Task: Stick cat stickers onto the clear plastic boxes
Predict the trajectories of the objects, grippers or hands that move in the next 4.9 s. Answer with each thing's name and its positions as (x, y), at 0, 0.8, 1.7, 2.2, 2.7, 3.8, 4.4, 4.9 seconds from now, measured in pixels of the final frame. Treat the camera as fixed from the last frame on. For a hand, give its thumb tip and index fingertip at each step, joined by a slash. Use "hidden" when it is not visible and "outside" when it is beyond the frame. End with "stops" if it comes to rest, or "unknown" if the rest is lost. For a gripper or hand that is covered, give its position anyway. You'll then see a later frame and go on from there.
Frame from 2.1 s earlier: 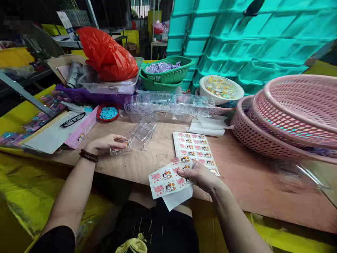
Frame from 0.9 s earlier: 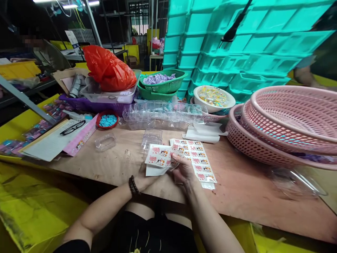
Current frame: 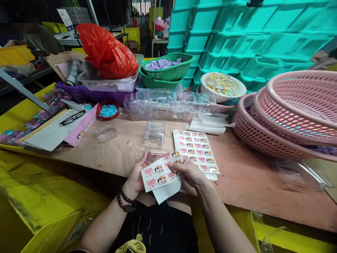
cat sticker sheet with loose white backing: (161, 179) (154, 178) (156, 179) (156, 179) (157, 180) (158, 181) (153, 179) (158, 171)
clear plastic box: (157, 156) (160, 152) (161, 153) (162, 153) (161, 154) (158, 155) (118, 135) (104, 128)
left hand: (148, 150)/(164, 153) (150, 150)/(172, 157) (151, 151)/(169, 155) (152, 151)/(166, 154) (152, 152)/(167, 157) (155, 156)/(156, 153) (113, 134)/(114, 131) (97, 126)/(100, 123)
right hand: (168, 164)/(167, 163) (159, 159)/(160, 161) (160, 160)/(160, 161) (161, 161)/(161, 162) (161, 162)/(160, 162) (162, 161)/(162, 168) (158, 170)/(157, 175) (164, 164)/(164, 168)

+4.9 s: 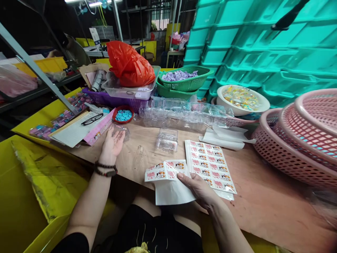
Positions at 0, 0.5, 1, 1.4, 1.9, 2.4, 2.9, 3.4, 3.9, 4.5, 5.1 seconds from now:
cat sticker sheet with loose white backing: (168, 180) (184, 175) (184, 185) (181, 188) (179, 192) (179, 171) (185, 175) (177, 185) (170, 191) (164, 188) (165, 189)
small cat sticker: hidden hidden hidden hidden hidden hidden hidden (166, 160) (176, 155) (166, 154) (166, 153)
left hand: (114, 128)/(117, 126) (175, 168)/(173, 157) (175, 165)/(175, 163) (177, 172)/(176, 171) (172, 165)/(173, 168) (161, 142)/(158, 145) (162, 149)/(152, 140) (163, 166)/(164, 156) (164, 179)/(164, 181) (159, 176)/(156, 179) (159, 177)/(157, 179)
right hand: (176, 174)/(174, 178) (196, 184)/(189, 174) (199, 176)/(200, 184) (179, 172)/(180, 175) (176, 168)/(178, 172) (177, 156)/(182, 160) (182, 159)/(186, 162) (169, 157)/(172, 162) (179, 155)/(182, 161) (165, 150)/(172, 155) (166, 151)/(172, 155)

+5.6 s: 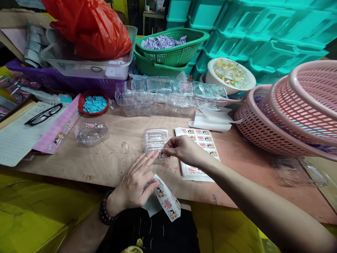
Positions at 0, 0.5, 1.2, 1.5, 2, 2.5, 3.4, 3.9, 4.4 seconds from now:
cat sticker sheet with loose white backing: (162, 198) (160, 199) (163, 203) (161, 206) (161, 180) (175, 210) (161, 214) (147, 185) (149, 179)
small cat sticker: hidden hidden hidden hidden (176, 173) (175, 173) (189, 150) (155, 137) (155, 136)
small cat sticker: hidden hidden hidden hidden hidden hidden (167, 196) (158, 178) (160, 174)
left hand: (157, 181)/(153, 182) (156, 180)/(154, 180) (158, 183)/(155, 186) (152, 181)/(151, 185) (161, 185)/(153, 149) (166, 176)/(161, 177) (154, 182)/(148, 185) (144, 167)/(141, 168) (146, 164)/(142, 165)
right hand: (159, 150)/(165, 154) (165, 138)/(174, 145) (150, 135)/(155, 132) (156, 138)/(162, 135) (176, 182)/(172, 176) (182, 178)/(176, 174) (193, 152)/(193, 152) (150, 135)/(159, 136) (146, 133)/(156, 135)

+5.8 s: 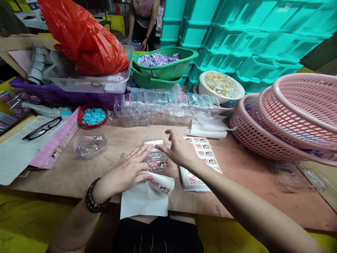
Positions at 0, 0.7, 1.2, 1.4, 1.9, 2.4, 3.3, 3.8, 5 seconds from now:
cat sticker sheet with loose white backing: (147, 196) (163, 217) (144, 217) (156, 214) (165, 223) (166, 231) (162, 211) (162, 210) (157, 213)
clear plastic box: (157, 164) (164, 149) (161, 163) (162, 165) stops
clear plastic box: (154, 148) (157, 139) (157, 150) stops
small cat sticker: (160, 187) (163, 201) (148, 200) (160, 195) (169, 191) (174, 190) (166, 155) (164, 155) (161, 154)
left hand: (152, 176)/(145, 176) (148, 187)/(142, 192) (136, 188)/(128, 192) (150, 187)/(143, 192) (166, 198)/(160, 190) (167, 192)/(160, 194) (156, 193)/(156, 194) (157, 190)/(154, 192) (157, 186)/(153, 190)
right hand: (160, 142)/(167, 133) (161, 158)/(163, 131) (163, 171)/(155, 156) (168, 190)/(165, 168) (173, 196)/(176, 192) (181, 191)/(178, 188) (164, 155)/(169, 153) (161, 153)/(166, 153) (162, 153)/(166, 151)

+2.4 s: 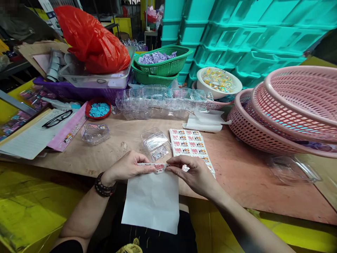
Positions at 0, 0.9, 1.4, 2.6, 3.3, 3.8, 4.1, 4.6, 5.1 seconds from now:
cat sticker sheet with loose white backing: (153, 197) (151, 184) (152, 184) (148, 187) (147, 192) (143, 195) (142, 196) (139, 192) (159, 201)
clear plastic box: (154, 139) (154, 139) (154, 139) (154, 139) (150, 136) (144, 141) stops
small cat sticker: (163, 168) (159, 141) (157, 142) (156, 142) (153, 143) (151, 144) (149, 145) (152, 145) hidden
left hand: (156, 169)/(151, 172) (147, 170)/(148, 172) (149, 169)/(147, 171) (150, 167)/(146, 170) (149, 169)/(148, 173) (143, 172)/(142, 175) (141, 173)/(141, 177) (138, 170)/(139, 173) (150, 185)/(153, 187)
right hand: (167, 166)/(165, 165) (156, 139)/(162, 139) (154, 138)/(159, 140) (156, 140)/(161, 139) (150, 139)/(160, 140) (153, 136)/(156, 142) (152, 139)/(153, 144) (164, 140)/(167, 146) (161, 148)/(165, 140)

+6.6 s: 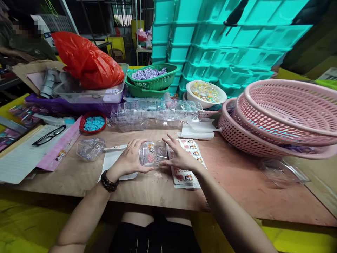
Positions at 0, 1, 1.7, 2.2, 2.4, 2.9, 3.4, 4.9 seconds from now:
clear plastic box: (153, 153) (146, 164) (149, 184) (154, 187) (155, 186) (155, 187) (148, 182) (147, 178)
small cat sticker: hidden hidden (177, 169) (166, 172) (170, 180) (173, 181) (155, 183) (156, 183)
left hand: (151, 166)/(149, 141) (150, 177)/(150, 151) (150, 206)/(166, 168) (160, 175)/(156, 177) (163, 180)/(159, 182) (162, 197)/(144, 168) (156, 195)/(148, 170) (151, 193)/(153, 185)
right hand: (158, 161)/(159, 138) (154, 178)/(149, 180) (182, 174)/(181, 172) (184, 173)/(189, 158) (176, 176)/(173, 171) (179, 179)/(180, 178) (157, 179)/(162, 181) (157, 176)/(161, 181)

